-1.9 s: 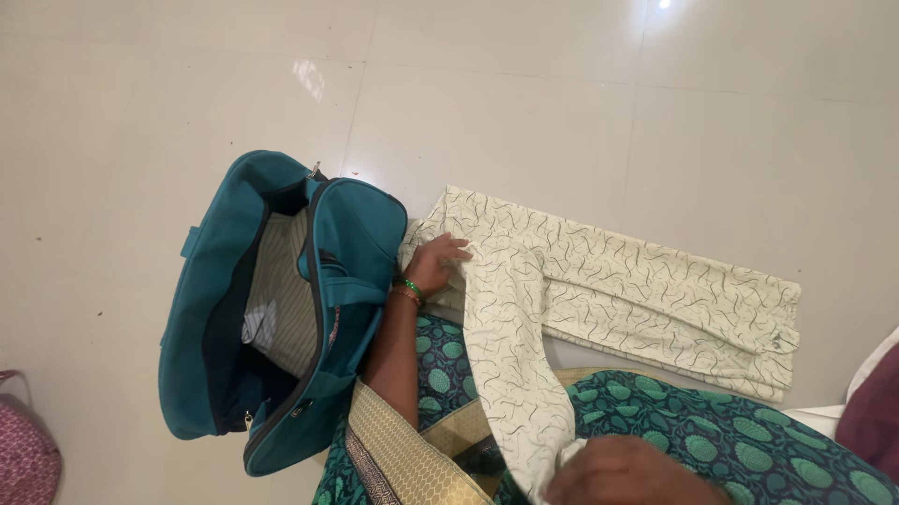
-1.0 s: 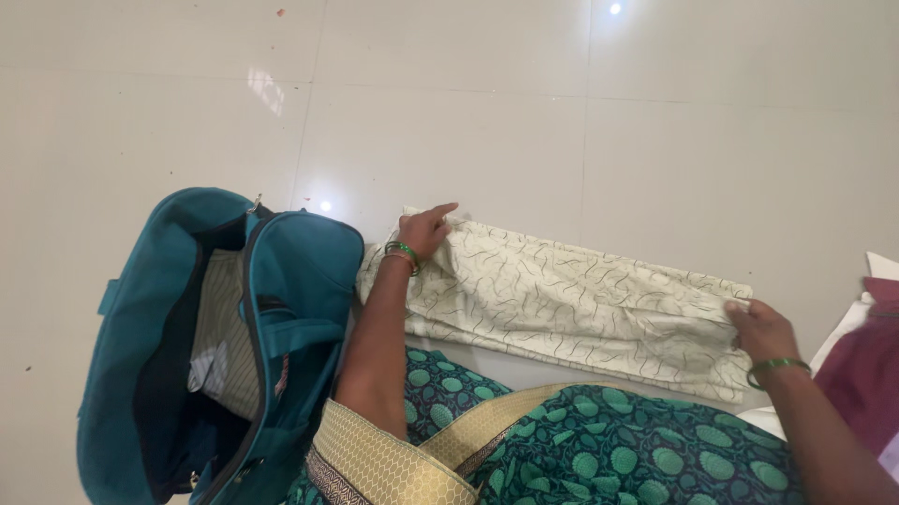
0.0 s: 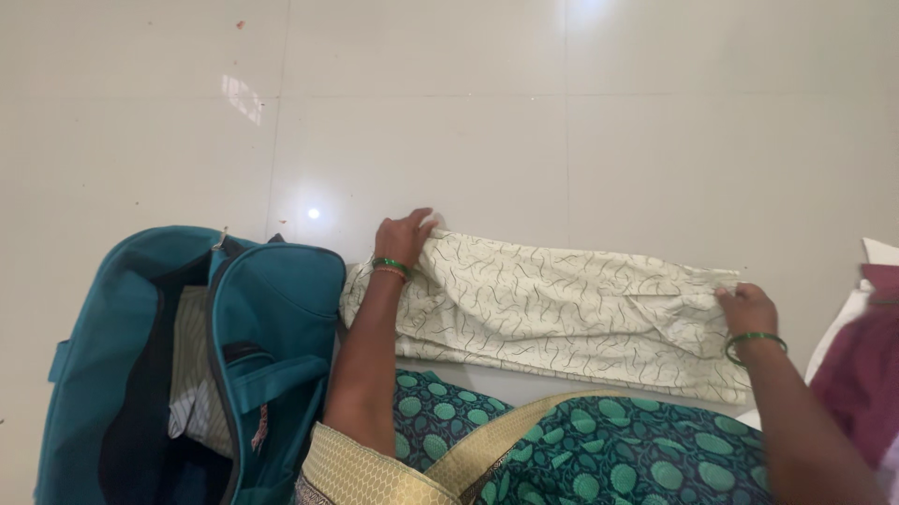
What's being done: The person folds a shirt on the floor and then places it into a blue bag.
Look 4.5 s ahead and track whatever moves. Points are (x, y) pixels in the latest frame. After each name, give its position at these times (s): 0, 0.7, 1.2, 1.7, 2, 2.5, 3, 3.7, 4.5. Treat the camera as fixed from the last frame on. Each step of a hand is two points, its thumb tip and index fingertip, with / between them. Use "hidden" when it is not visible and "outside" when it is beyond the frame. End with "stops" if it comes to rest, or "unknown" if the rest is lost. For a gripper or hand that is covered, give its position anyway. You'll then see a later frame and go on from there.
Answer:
left hand: (435, 223)/(429, 212) (440, 237)/(419, 213) (509, 354)/(519, 321) (507, 345)/(513, 332) (514, 350)/(514, 334) (505, 334)/(507, 335) (517, 352)/(509, 340) (457, 282)/(442, 247) (395, 247)/(389, 226)
right hand: (716, 290)/(726, 292) (708, 294)/(743, 291) (711, 324)/(729, 302) (770, 298)/(758, 295) (744, 332)/(728, 315) (749, 322)/(739, 321) (745, 338)/(734, 328) (592, 328)/(610, 284) (608, 316)/(625, 278)

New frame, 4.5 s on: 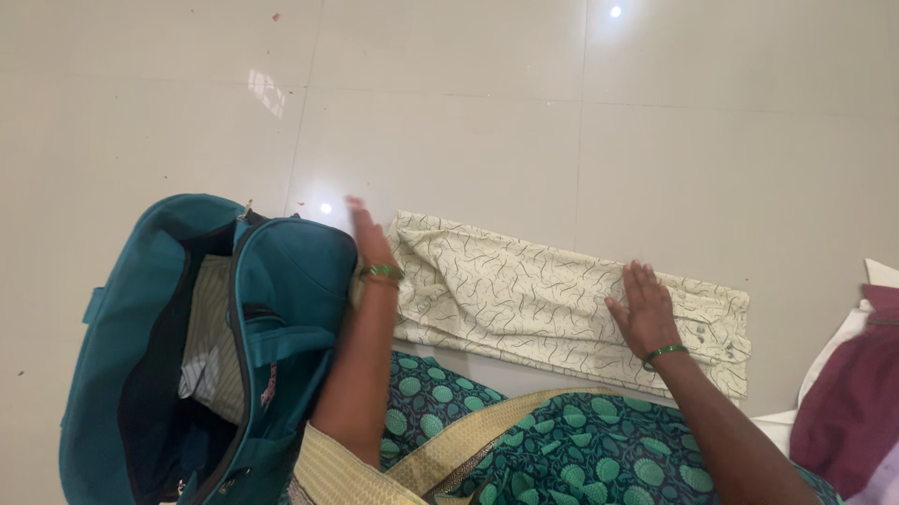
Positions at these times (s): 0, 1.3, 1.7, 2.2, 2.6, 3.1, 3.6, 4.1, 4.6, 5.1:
cream patterned shirt: (551, 309) (536, 305) (534, 298) (540, 298) (548, 300) (545, 303) (548, 296) (540, 297) (542, 297) (554, 296)
left hand: (407, 222)/(402, 202) (498, 282)/(490, 245) (458, 257)/(444, 224) (477, 271)/(464, 234) (545, 297)/(539, 255) (460, 255)/(450, 220) (460, 258)/(445, 222) (473, 293)/(456, 259) (524, 326)/(518, 288) (538, 331)/(536, 293)
right hand: (609, 302)/(627, 267) (544, 297)/(565, 259) (577, 294)/(603, 259) (583, 291)/(609, 256) (584, 288)/(614, 256) (585, 291)/(615, 259) (662, 273)/(689, 247) (698, 307)/(751, 325) (693, 317)/(725, 326) (708, 305)/(745, 308)

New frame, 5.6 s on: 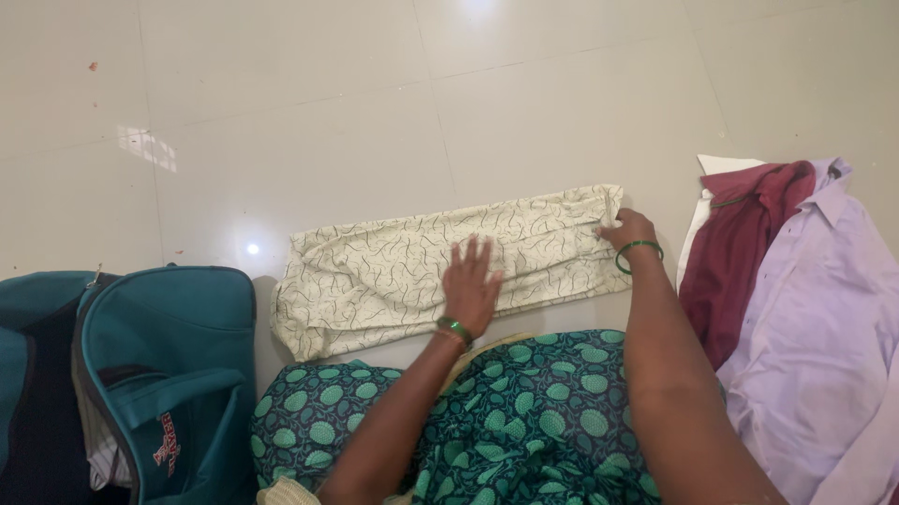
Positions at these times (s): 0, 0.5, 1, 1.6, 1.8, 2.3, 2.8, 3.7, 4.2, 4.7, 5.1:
cream patterned shirt: (449, 268) (422, 284) (418, 283) (418, 275) (414, 281) (410, 280) (412, 282) (409, 280) (405, 277) stops
left hand: (501, 273)/(486, 240) (474, 253)/(478, 237) (472, 270)/(454, 242) (493, 282)/(476, 274) (482, 290)/(473, 293) (477, 303)/(466, 301) (476, 311)/(466, 310) (466, 314)/(459, 314) (463, 308)/(437, 281) (463, 278)/(441, 268) (467, 270)/(460, 267)
right hand: (596, 234)/(613, 222) (519, 245)/(533, 222) (538, 253)/(545, 236) (534, 250)/(536, 238) (532, 251)/(529, 245) (498, 266)/(494, 265) (538, 249)/(535, 244) (545, 246)/(542, 237) (537, 246)/(540, 236) (463, 320)/(471, 271) (453, 311)/(474, 263)

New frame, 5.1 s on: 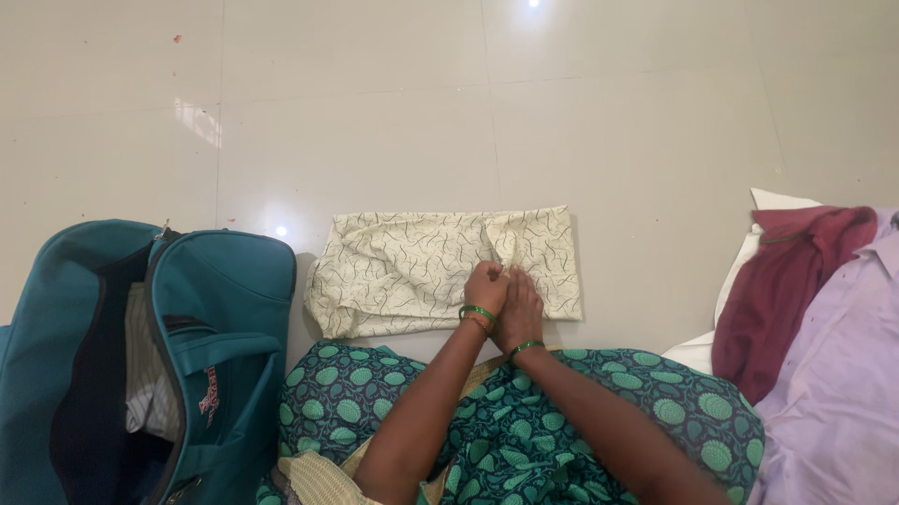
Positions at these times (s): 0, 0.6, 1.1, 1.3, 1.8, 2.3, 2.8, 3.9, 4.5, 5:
cream patterned shirt: (442, 271) (443, 275) (440, 275) (481, 269) (487, 280) (490, 277) (475, 279) (429, 272) (423, 271) (424, 285)
left hand: (505, 272)/(498, 269) (495, 280)/(485, 259) (489, 262)/(494, 251) (497, 286)/(494, 256) (494, 304)/(489, 271) (541, 295)/(531, 262) (566, 289)/(562, 258) (474, 286)/(451, 233) (461, 290)/(441, 236) (455, 306)/(440, 257)
right hand: (489, 310)/(515, 265) (499, 294)/(510, 260) (534, 257)/(545, 252) (626, 226)/(635, 228) (660, 265)/(659, 273) (633, 265)/(648, 267) (614, 263)/(626, 241) (566, 302)/(566, 306) (540, 360)/(551, 317) (540, 371)/(548, 334)

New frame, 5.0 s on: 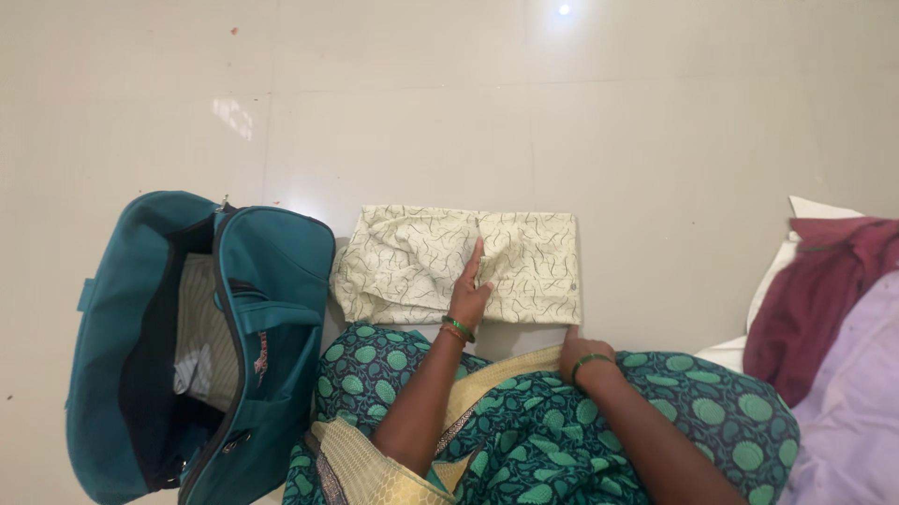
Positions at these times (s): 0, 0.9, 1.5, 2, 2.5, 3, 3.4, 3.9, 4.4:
cream patterned shirt: (458, 267) (456, 270) (461, 267) (504, 261) (448, 252) (455, 256) (444, 257) (453, 264) (450, 273)
left hand: (488, 288)/(476, 238) (504, 269)/(494, 237) (497, 271)/(484, 239) (516, 273)/(506, 240) (407, 232)/(425, 235) (417, 259)/(408, 231) (441, 262)/(425, 230) (446, 254)/(434, 226) (438, 243)/(422, 215)
right hand: (569, 358)/(579, 322) (521, 262)/(538, 231) (557, 279)/(577, 276) (599, 246)/(614, 243) (442, 244)/(451, 235) (501, 297)/(497, 287) (487, 343)/(489, 326) (501, 333)/(498, 318) (466, 252)/(492, 218)

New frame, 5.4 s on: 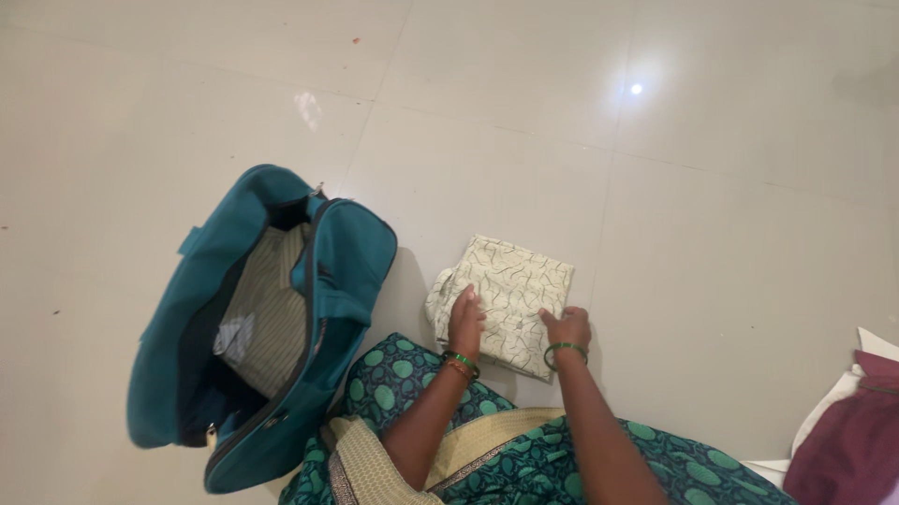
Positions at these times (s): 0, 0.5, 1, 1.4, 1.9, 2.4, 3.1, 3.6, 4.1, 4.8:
cream patterned shirt: (506, 306) (489, 283) (481, 344) (476, 370) (434, 453) (439, 452) (396, 467) (396, 471) (323, 322) (341, 319)
teal blue duffel bag: (260, 328) (260, 328) (260, 328) (260, 328) (260, 328) (260, 328) (260, 328) (260, 328) (300, 362) (321, 345)
left hand: (473, 295)/(471, 283) (465, 292)/(484, 286) (457, 314)/(486, 305) (433, 331)/(468, 317) (300, 439)/(362, 407) (376, 455)/(376, 419) (392, 472)/(407, 456) (377, 484)/(379, 449) (294, 333)/(321, 313) (332, 327)/(308, 284)
right hand: (541, 314)/(569, 312) (497, 311)/(495, 305) (466, 468)/(462, 431) (542, 413)/(549, 383) (489, 438)/(487, 421) (485, 448)/(491, 404) outside outside (371, 416)/(338, 406) (407, 411)/(389, 412)

